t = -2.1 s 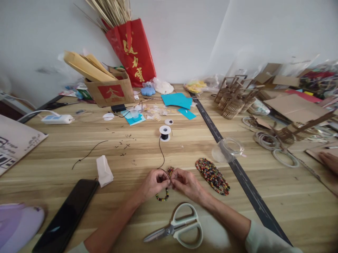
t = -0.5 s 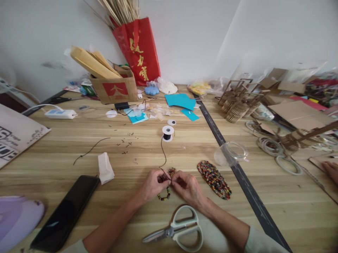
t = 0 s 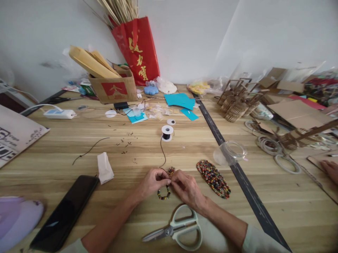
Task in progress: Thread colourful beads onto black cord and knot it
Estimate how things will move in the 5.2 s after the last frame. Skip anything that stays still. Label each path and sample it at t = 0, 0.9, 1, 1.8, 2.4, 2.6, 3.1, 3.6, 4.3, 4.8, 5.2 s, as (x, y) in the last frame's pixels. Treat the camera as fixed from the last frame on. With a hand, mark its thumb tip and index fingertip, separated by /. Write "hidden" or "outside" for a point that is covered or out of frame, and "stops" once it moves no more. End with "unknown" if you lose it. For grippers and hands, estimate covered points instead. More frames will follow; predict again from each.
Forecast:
black cord strung with colourful beads: (165, 192) (165, 191) (165, 191) (166, 191) (168, 190) (168, 190) (168, 190) (168, 190) (171, 182) stops
left hand: (171, 182)/(169, 183) (172, 180)/(168, 182) (171, 180)/(168, 181) (171, 179)/(169, 180) (169, 177)/(171, 179) (168, 176)/(169, 180) (169, 178)/(171, 181) (170, 177)/(172, 181) (167, 173)/(168, 176) (172, 177)/(169, 179) (172, 179)/(169, 181)
right hand: (173, 181)/(172, 187) (173, 182)/(172, 184) (173, 181)/(172, 181) (172, 181)/(172, 182) (173, 181)/(173, 182) (173, 181)/(172, 182) (171, 179)/(171, 178) (171, 179)/(171, 179) (175, 178)/(176, 180) (173, 179)/(175, 180) (172, 180)/(174, 182)

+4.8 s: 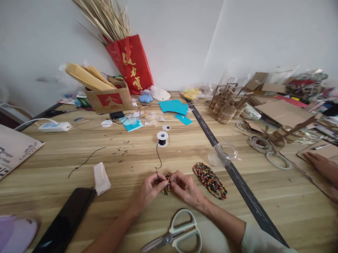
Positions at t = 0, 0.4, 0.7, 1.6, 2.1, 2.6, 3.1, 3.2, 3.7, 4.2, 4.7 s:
left hand: (168, 182)/(166, 184) (168, 184)/(166, 187) (167, 184)/(166, 187) (167, 187)/(166, 188) (167, 186)/(166, 187) (168, 186)/(167, 187) (167, 182)/(164, 187) (167, 180)/(163, 187) (164, 178)/(162, 186) (165, 179)/(161, 186) (167, 182)/(164, 182)
right hand: (170, 184)/(171, 185) (169, 185)/(171, 187) (169, 187)/(169, 189) (171, 188)/(175, 195) (169, 188)/(170, 191) (170, 186)/(174, 193) (171, 185)/(174, 192) (171, 185)/(175, 192) (170, 190)/(172, 196) (168, 189)/(173, 196) (170, 185)/(167, 187)

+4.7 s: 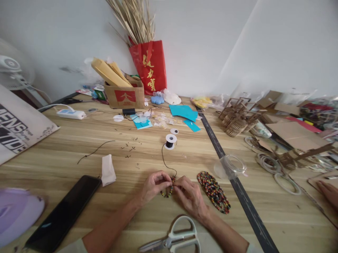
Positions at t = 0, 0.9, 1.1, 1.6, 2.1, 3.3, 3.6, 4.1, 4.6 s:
left hand: (174, 184)/(170, 184) (172, 189)/(172, 186) (174, 189)/(173, 187) (173, 188)/(173, 191) (174, 189)/(174, 194) (174, 187)/(171, 190) stops

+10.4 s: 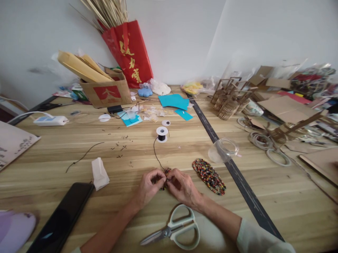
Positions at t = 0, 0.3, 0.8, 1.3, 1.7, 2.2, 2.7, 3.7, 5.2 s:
left hand: (166, 179)/(165, 182) (166, 179)/(166, 182) (167, 179)/(165, 183) (166, 177)/(165, 182) (166, 178)/(165, 182) (166, 179)/(167, 180) (164, 178)/(165, 181) (166, 184)/(172, 180) (165, 178)/(165, 183)

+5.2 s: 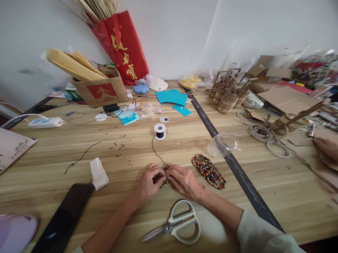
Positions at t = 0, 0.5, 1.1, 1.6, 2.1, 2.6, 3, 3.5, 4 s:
right hand: (169, 178)/(165, 178) (170, 176)/(166, 179) (169, 176)/(168, 178) (169, 176)/(168, 178) (169, 177)/(168, 178) (171, 176)/(170, 177) (173, 174)/(173, 177) (173, 172)/(170, 172) (170, 177)/(167, 180)

